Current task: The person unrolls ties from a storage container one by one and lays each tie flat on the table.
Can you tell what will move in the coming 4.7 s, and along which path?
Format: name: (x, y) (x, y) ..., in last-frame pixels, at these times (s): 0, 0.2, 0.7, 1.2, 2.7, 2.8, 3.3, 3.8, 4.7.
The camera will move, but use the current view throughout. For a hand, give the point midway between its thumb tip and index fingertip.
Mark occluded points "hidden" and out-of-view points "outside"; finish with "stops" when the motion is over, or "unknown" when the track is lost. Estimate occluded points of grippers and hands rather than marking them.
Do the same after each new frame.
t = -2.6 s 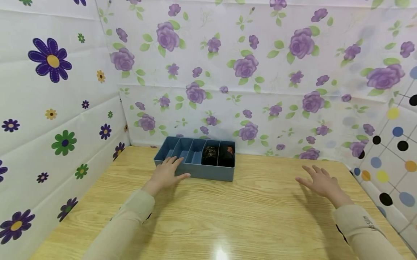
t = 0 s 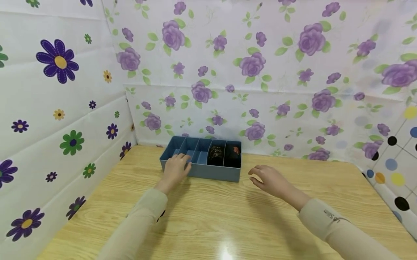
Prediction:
left hand: (189, 160) (191, 159) (193, 154) stops
right hand: (246, 176) (242, 175) (233, 172) (227, 168) (209, 155) (209, 155) (206, 155) (209, 155) (210, 156)

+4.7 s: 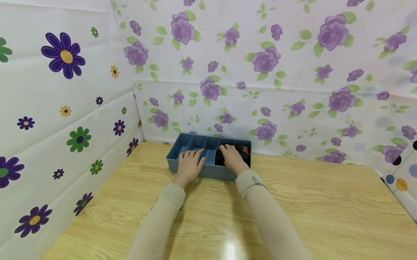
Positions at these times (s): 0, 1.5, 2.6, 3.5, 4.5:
black tie with gold floral pattern: (220, 157) (220, 157) (221, 158) (224, 158) (231, 158)

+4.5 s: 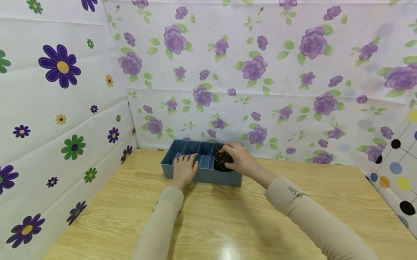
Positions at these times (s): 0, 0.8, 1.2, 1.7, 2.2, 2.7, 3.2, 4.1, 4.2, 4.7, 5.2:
black tie with gold floral pattern: (223, 160) (230, 175) (238, 186) (245, 193) (248, 200) (246, 209) (246, 212) stops
left hand: (196, 157) (196, 157) (196, 157) (196, 157) (213, 166) (234, 193) (241, 205) (239, 204) (238, 204) (232, 205) (230, 210)
right hand: (219, 158) (228, 175) (234, 185) (243, 193) (246, 197) (245, 205) stops

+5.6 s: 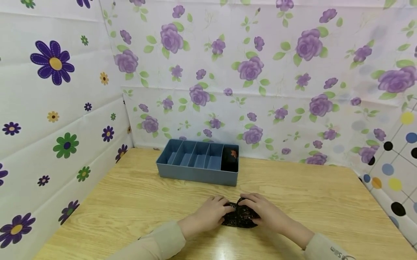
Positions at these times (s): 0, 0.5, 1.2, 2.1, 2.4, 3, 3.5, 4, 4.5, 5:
left hand: (227, 213) (230, 219) (234, 215) (234, 215) (234, 215) (231, 215) (228, 214) (222, 214) (219, 213) (214, 213)

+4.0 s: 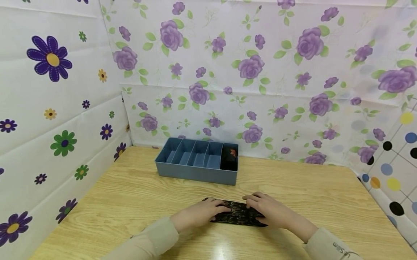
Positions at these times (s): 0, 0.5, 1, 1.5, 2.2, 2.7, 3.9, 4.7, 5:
left hand: (222, 213) (219, 212) (213, 213) (214, 213) (231, 215) (231, 215) (229, 216) (225, 215) unknown

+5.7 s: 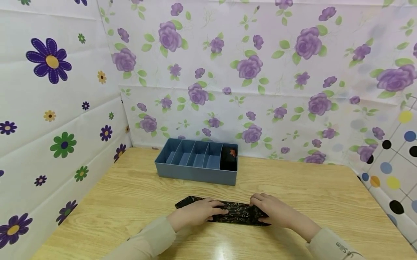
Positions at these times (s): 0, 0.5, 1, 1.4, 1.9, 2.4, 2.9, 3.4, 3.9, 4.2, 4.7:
black tie with gold floral pattern: (232, 212) (230, 212) (229, 212) (228, 212) (225, 211) (223, 209) (222, 209) (229, 210) (225, 207) stops
left hand: (219, 214) (214, 213) (213, 213) (212, 212) (207, 211) (203, 209) (205, 209) (224, 212) (238, 215) stops

